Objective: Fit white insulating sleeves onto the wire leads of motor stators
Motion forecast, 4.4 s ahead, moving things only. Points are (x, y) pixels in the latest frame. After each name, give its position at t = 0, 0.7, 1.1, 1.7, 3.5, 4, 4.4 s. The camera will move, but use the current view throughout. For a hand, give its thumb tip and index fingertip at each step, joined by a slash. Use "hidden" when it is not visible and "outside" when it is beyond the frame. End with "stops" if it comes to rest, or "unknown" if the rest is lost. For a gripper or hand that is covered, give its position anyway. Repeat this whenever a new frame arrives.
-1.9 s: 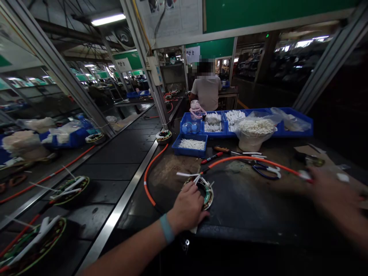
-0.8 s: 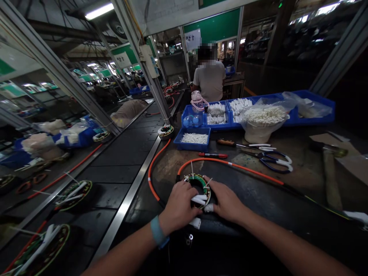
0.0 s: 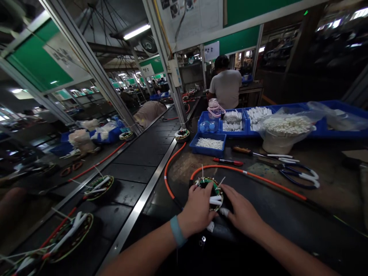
motor stator with orange cable: (209, 195) (213, 194) (214, 192) (216, 190) (213, 186) (216, 188) (216, 188)
white insulating sleeve: hidden hidden hidden hidden (234, 151) (228, 219) (219, 222)
left hand: (218, 219)/(215, 184) (216, 212)/(212, 202) (215, 207)/(215, 199) (218, 206)/(213, 200) (212, 198)/(216, 190) (216, 205)/(217, 186) (214, 206)/(218, 186)
right hand: (233, 213)/(220, 187) (227, 197)/(220, 193) (229, 197)/(222, 192) (226, 203)/(218, 200) (239, 153)/(240, 152) (245, 238)/(235, 228) (227, 238)/(220, 237)

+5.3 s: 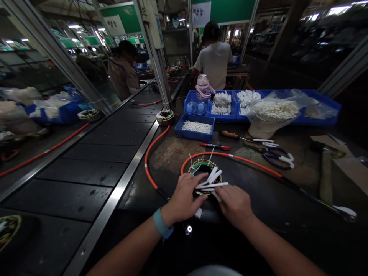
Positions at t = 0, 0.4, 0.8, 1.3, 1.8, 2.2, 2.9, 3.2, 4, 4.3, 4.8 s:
white insulating sleeve: (215, 194) (214, 190) (212, 191) (210, 183) (214, 184) (217, 183) (218, 182) stops
white zip tie: hidden hidden hidden hidden hidden hidden hidden (271, 138) (241, 210) (243, 213) (242, 215)
left hand: (207, 197)/(209, 176) (205, 191)/(208, 175) (202, 190)/(203, 170) (210, 188)/(213, 177) (219, 195)/(213, 180) (215, 189)/(214, 180) (215, 190)/(215, 178) stops
right hand: (220, 194)/(214, 191) (235, 197)/(228, 188) (227, 200)/(222, 196) (226, 187)/(218, 172) (219, 181)/(218, 181) (221, 184)/(217, 183) (288, 116)/(287, 114) (282, 155)/(280, 148) (277, 259)/(262, 251) (273, 261)/(263, 248) (279, 264)/(267, 259)

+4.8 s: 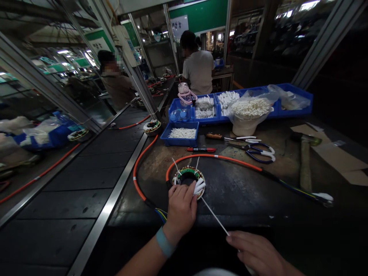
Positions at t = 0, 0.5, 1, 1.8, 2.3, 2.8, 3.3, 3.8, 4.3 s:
white zip tie: (215, 217) (207, 205) (202, 194) (199, 190) (201, 189) (198, 184) (195, 185) (189, 173) (189, 173)
left hand: (195, 195)/(198, 183) (194, 194)/(193, 178) (194, 195)/(202, 187) (193, 195)/(202, 187) (194, 195)/(202, 187) (194, 195)/(197, 189) (202, 198)/(194, 193) (194, 205)/(193, 190) (187, 196)/(195, 189)
right hand: (247, 262)/(236, 258) (215, 213)/(208, 211) (204, 203)/(209, 195) (200, 198)/(208, 191) (198, 191)/(207, 191) (198, 185)/(202, 188) (197, 188)/(198, 189) (198, 178)/(195, 179) (257, 116)/(259, 108)

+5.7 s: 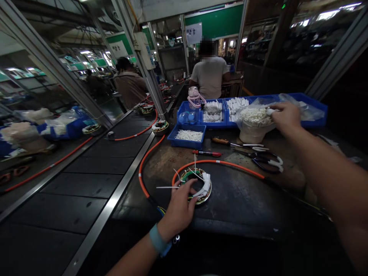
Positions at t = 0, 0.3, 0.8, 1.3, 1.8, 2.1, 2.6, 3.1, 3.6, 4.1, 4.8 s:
white zip tie: (262, 108) (251, 145) (214, 220) (211, 218) (205, 205) (204, 203) (201, 194) (197, 190) stops
left hand: (195, 197)/(198, 181) (195, 198)/(196, 180) (195, 197)/(197, 181) (194, 198)/(197, 181) (194, 200)/(204, 195) (194, 200)/(204, 194) (194, 200)/(203, 191) (200, 204)/(200, 196) (202, 200)/(200, 196) (197, 201)/(201, 189) (200, 204)/(203, 192)
right hand: (270, 110)/(269, 106) (262, 146)/(257, 139) (245, 269)/(233, 247) (237, 263)/(222, 249) (207, 214)/(206, 205) (207, 211)/(208, 205) (204, 205)/(207, 207) (201, 192)/(198, 189) (195, 187)/(196, 188) (261, 129)/(259, 124) (272, 127)/(276, 124)

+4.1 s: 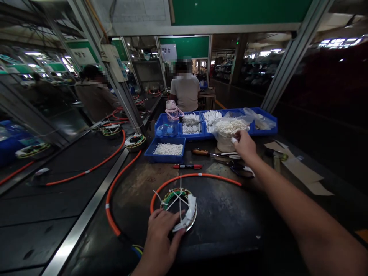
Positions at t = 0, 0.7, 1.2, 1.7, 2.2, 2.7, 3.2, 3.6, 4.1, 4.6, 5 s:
white zip tie: hidden (238, 138) (210, 251) (208, 253) (192, 238) (192, 233) (191, 230) (190, 233) (188, 233) (188, 233) hidden
blue-handled scissors: (237, 166) (237, 166) (237, 166) (237, 166) (237, 166) (237, 166) (237, 166) (237, 166) (237, 166) (236, 167) (243, 175)
left hand: (182, 227)/(185, 212) (185, 231)/(188, 216) (183, 229)/(186, 220) (183, 229)/(185, 221) (184, 230)/(191, 220) (184, 232)/(194, 221) (183, 229)/(188, 216) (184, 229)/(186, 227) (186, 230)/(185, 226) (181, 238)/(184, 225) (183, 243)/(183, 235)
right hand: (235, 140)/(233, 136) (243, 139)/(246, 136) outside outside (194, 233)/(198, 227) (197, 239)/(202, 229) (194, 236)/(198, 239) (183, 217)/(184, 214) (180, 213)/(182, 214) (245, 170)/(236, 161) (246, 178)/(241, 163)

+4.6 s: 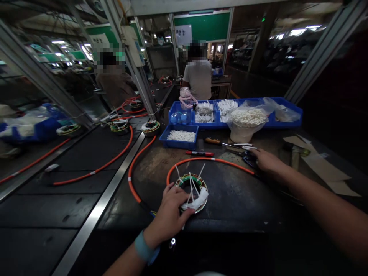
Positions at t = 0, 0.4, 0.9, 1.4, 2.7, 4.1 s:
blue-handled scissors: (248, 157) (255, 164) (228, 196) (230, 190) (210, 184) (218, 199)
left hand: (192, 210)/(195, 200) (194, 214)/(194, 208) (200, 191)/(201, 187) (193, 178)/(194, 163) (175, 184)/(180, 175) (183, 197)/(185, 197)
right hand: (258, 160)/(249, 151) (258, 168)/(254, 153) (233, 188)/(224, 189) (235, 184)/(225, 179) (216, 178)/(205, 175) (228, 194)/(221, 196)

